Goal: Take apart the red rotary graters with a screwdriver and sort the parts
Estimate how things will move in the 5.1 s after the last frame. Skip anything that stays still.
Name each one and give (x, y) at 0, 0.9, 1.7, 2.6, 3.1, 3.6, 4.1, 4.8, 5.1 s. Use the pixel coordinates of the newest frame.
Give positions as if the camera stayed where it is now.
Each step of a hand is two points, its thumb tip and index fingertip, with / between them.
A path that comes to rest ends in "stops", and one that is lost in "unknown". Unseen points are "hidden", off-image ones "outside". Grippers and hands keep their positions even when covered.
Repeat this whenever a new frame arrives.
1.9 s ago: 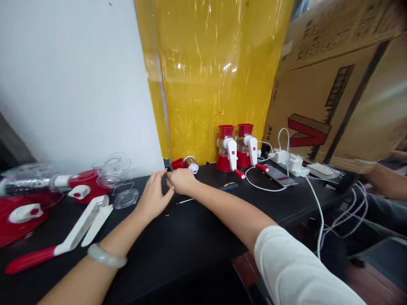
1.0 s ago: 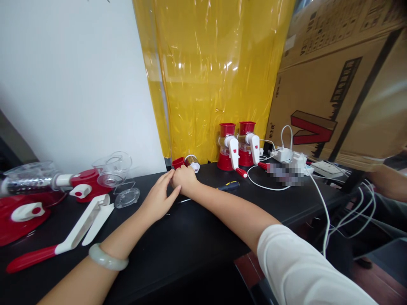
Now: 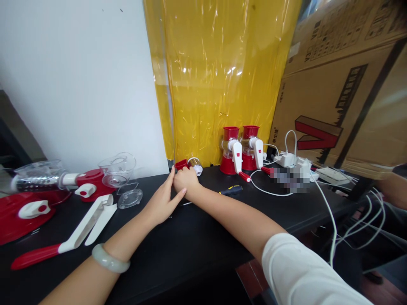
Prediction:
red grater base: (228, 167) (228, 167) (225, 167) (192, 162) (171, 178) (158, 184) (167, 204) (181, 184) (185, 185)
clear plastic grater housing: (227, 148) (227, 148) (224, 149) (191, 130) (162, 147) (149, 157) (162, 165) (187, 153) (186, 157)
red food pusher: (231, 133) (231, 133) (229, 133) (192, 111) (163, 126) (151, 135) (156, 140) (191, 131) (188, 137)
white crank handle with red grip: (238, 162) (238, 162) (234, 167) (212, 159) (193, 173) (170, 196) (136, 216) (147, 182) (155, 178)
metal grater drum: (226, 146) (226, 146) (224, 146) (187, 131) (159, 148) (145, 157) (164, 164) (187, 154) (187, 159)
left hand: (184, 190)/(173, 167) (192, 202)/(191, 176) (191, 200)/(191, 177) (176, 182)/(165, 159) (172, 178)/(151, 154) (174, 183)/(140, 158) (173, 181)/(162, 161) (141, 163)/(146, 163) (116, 162)/(129, 164)
right hand: (174, 180)/(175, 181) (230, 141)/(243, 135) (223, 145)/(235, 140) (191, 135)/(202, 122) (166, 153)/(177, 136) (147, 162)/(165, 145) (159, 157)/(170, 132) (182, 142)/(195, 119) (181, 149)/(192, 128)

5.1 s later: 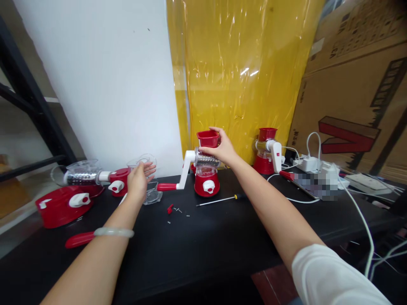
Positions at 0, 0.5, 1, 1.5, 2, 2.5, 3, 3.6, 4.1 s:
red grater base: (207, 184) (204, 190) (201, 194) (197, 194) (174, 173) (174, 177) (174, 178) (187, 191) (203, 204)
clear plastic grater housing: (207, 158) (203, 165) (200, 168) (199, 163) (155, 143) (161, 146) (160, 146) (180, 152) (202, 162)
red food pusher: (208, 139) (201, 144) (197, 150) (215, 122) (200, 169) (197, 176) (195, 177) (199, 174) (199, 174)
white crank handle with red grip: (183, 176) (181, 175) (179, 176) (177, 179) (140, 167) (144, 167) (144, 166) (157, 167) (177, 174)
metal grater drum: (207, 159) (203, 166) (200, 170) (200, 169) (161, 149) (166, 150) (165, 150) (181, 156) (203, 167)
black and yellow screwdriver: (235, 197) (235, 197) (235, 197) (235, 197) (235, 197) (235, 197) (235, 197) (228, 202) (255, 192)
left hand: (143, 161)/(153, 164) (187, 181)/(177, 159) (187, 179)/(176, 159) (190, 181)/(176, 163) (158, 163)/(140, 159) (160, 165)/(144, 160) (160, 164)/(142, 158) (168, 168)/(153, 153) (189, 178)/(176, 160)
right hand: (200, 150)/(209, 130) (193, 158)/(201, 140) (194, 151)/(198, 146) (224, 122)/(225, 122) (199, 168)/(203, 164) (196, 182)/(199, 173) (193, 180)/(200, 173) (229, 209)/(228, 202) (263, 192)/(256, 191)

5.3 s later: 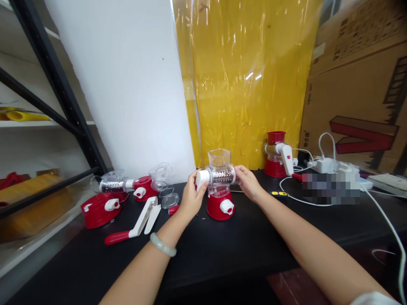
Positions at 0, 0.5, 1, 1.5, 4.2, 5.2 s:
red grater base: (220, 206) (222, 206) (223, 205) (230, 196) (224, 209) (202, 172)
clear plastic grater housing: (220, 170) (221, 171) (221, 170) (233, 163) (226, 172) (201, 139)
white crank handle with red grip: (200, 180) (200, 180) (199, 178) (161, 173) (177, 194) (175, 204)
metal grater drum: (221, 175) (221, 177) (222, 175) (231, 165) hidden (233, 173)
left hand: (206, 183)/(199, 171) (205, 182)/(201, 172) (205, 181)/(201, 170) (162, 177)/(158, 168) (187, 190)/(185, 189) (188, 194)/(184, 199)
right hand: (234, 169)/(233, 174) (227, 179)/(225, 177) (228, 178)/(225, 176) (241, 170)/(240, 168) (233, 158)/(233, 155) (189, 127)/(200, 111)

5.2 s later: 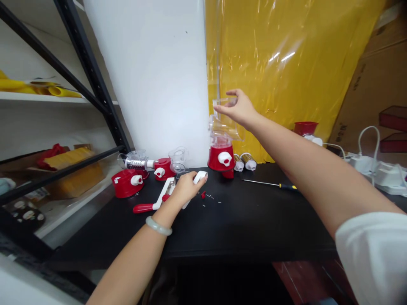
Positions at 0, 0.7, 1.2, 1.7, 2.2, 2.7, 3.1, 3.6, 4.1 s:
red grater base: (221, 158) (235, 186) (238, 194) (239, 190) (239, 189) (239, 185) (241, 185) (149, 138) (155, 141)
clear plastic grater housing: (223, 124) (234, 150) (237, 162) (239, 160) (238, 160) (248, 148) (253, 147) (237, 156) (230, 161)
left hand: (206, 178)/(201, 183) (203, 187)/(196, 189) (237, 192)/(228, 157) (240, 191)/(232, 156) (240, 191)/(227, 155) (241, 191)/(235, 163) (250, 194)/(234, 166) (149, 145)/(135, 133) (155, 146)/(149, 136)
right hand: (214, 110)/(225, 93) (232, 137)/(229, 117) (246, 151)/(230, 129) (243, 153)/(230, 130) (240, 149)/(233, 126) (251, 134)/(248, 112) (253, 130)/(256, 110) (236, 142)/(235, 124) (232, 150)/(228, 130)

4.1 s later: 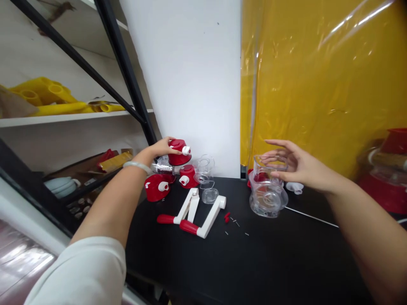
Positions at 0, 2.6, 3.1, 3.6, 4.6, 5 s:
red grater base: (179, 152) (186, 161) stops
clear plastic grater housing: (267, 190) (265, 202) (264, 202) (265, 203) (256, 207) (230, 180)
white crank handle with red grip: (209, 219) (209, 219) (209, 219) (209, 219) (199, 208) (199, 208)
right hand: (272, 175)/(267, 144) (269, 193)/(253, 169) (269, 195)/(252, 171) (270, 195)/(255, 169) (242, 189)/(253, 168) (219, 168)/(233, 158)

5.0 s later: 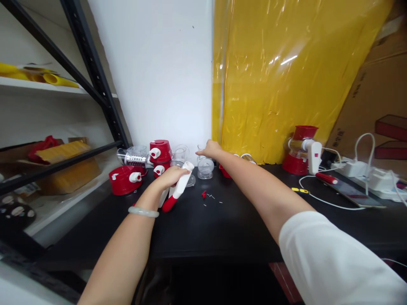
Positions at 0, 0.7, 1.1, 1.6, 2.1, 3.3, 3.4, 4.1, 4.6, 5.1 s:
white crank handle with red grip: (180, 186) (190, 193) (197, 194) (199, 185) (198, 169) (199, 171) stops
black and yellow screwdriver: (294, 190) (294, 190) (280, 183) (247, 166) (245, 172) (245, 172) (245, 172) stops
left hand: (189, 172)/(184, 178) (199, 180)/(194, 185) (204, 180)/(201, 181) (199, 178)/(198, 175) (196, 174)/(194, 167) (195, 177)/(196, 167) (195, 177)/(196, 168) (197, 179)/(198, 169) (196, 178)/(197, 168) (195, 177)/(195, 168)
right hand: (195, 154)/(206, 147) (242, 164)/(243, 159) (289, 185)/(287, 184) (250, 174)/(249, 168) (252, 182)/(249, 176) (253, 182)/(249, 176) (254, 181)/(249, 176) (266, 162)/(257, 167) (262, 164)/(261, 164) (261, 164)/(258, 169)

